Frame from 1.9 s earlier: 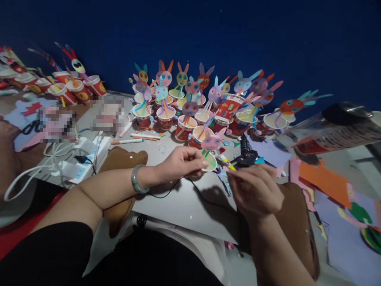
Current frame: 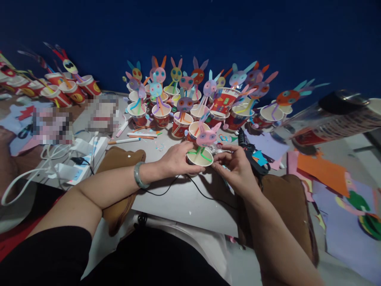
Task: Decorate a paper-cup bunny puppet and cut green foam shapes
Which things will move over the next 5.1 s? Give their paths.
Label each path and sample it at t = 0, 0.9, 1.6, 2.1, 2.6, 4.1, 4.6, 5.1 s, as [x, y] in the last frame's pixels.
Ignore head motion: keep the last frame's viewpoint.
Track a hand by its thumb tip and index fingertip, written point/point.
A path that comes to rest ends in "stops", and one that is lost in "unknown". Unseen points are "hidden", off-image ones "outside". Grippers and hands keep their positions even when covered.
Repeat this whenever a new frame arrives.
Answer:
right hand: [211, 163]/[222, 149] [206, 165]/[217, 150] [205, 166]/[216, 150] [213, 162]/[216, 160] [209, 168]/[211, 171] [207, 168]/[206, 162] stops

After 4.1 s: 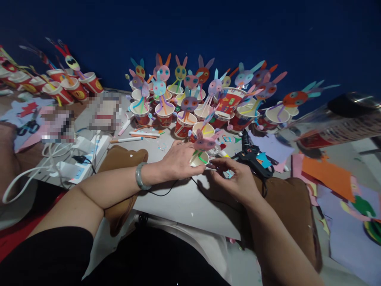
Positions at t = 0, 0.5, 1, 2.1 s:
left hand: [203, 165]/[201, 153] [204, 166]/[201, 154] [203, 166]/[202, 153] [206, 171]/[198, 145]

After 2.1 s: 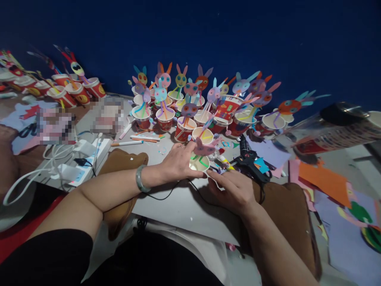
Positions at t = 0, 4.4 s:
right hand: [211, 176]/[206, 173] [226, 170]/[224, 157]

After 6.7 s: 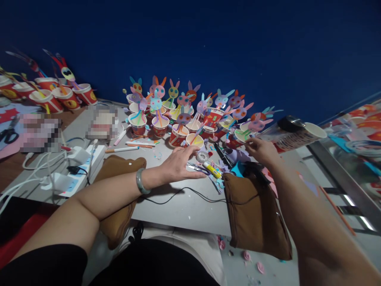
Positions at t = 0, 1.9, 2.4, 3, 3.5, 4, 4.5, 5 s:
lavender paper sheet: [311, 189] [311, 189] [311, 189] [311, 189] [311, 189] [311, 189] [368, 282] outside
left hand: [207, 178]/[202, 150] outside outside [163, 243]/[164, 238] [143, 200]/[144, 187] [136, 187]/[137, 177] [147, 192]/[146, 178] [150, 193]/[148, 178]

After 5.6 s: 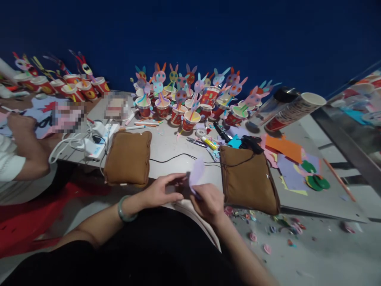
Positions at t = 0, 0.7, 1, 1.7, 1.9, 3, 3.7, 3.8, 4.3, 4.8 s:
lavender paper sheet: [196, 175] [173, 169] [181, 168] [183, 170] [181, 171] [186, 167] [182, 162] [182, 160] [179, 162] [182, 163]
small roll of clear tape: [201, 132] [201, 132] [201, 132] [201, 132] [201, 133] hidden [181, 165] stops
left hand: [183, 196]/[186, 176] [172, 155]/[175, 147] [177, 186]/[177, 176] [177, 191]/[183, 177] [177, 192]/[181, 177] [179, 186]/[182, 166] [180, 189]/[178, 172] [178, 188]/[178, 173] [176, 188]/[177, 175] [175, 187]/[177, 175]
right hand: [191, 193]/[190, 190] [176, 194]/[179, 179] [185, 191]/[187, 181] [201, 138]/[204, 135] [199, 135]/[202, 134] unknown

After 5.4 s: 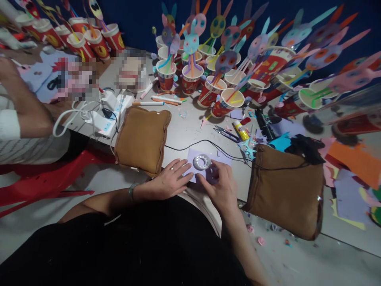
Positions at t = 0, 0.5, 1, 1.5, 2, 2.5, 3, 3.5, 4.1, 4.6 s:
left hand: [187, 186]/[192, 174] [185, 186]/[193, 175] [185, 186]/[193, 175] [185, 182]/[193, 175] [185, 182]/[193, 174] [184, 181]/[193, 175] [188, 180]/[192, 173] [190, 177]/[192, 178] [189, 180]/[192, 183] [188, 179]/[193, 175]
right hand: [200, 173]/[209, 161] [197, 166]/[204, 155] [196, 164]/[201, 152] [193, 163]/[201, 152] [194, 163]/[201, 151] stops

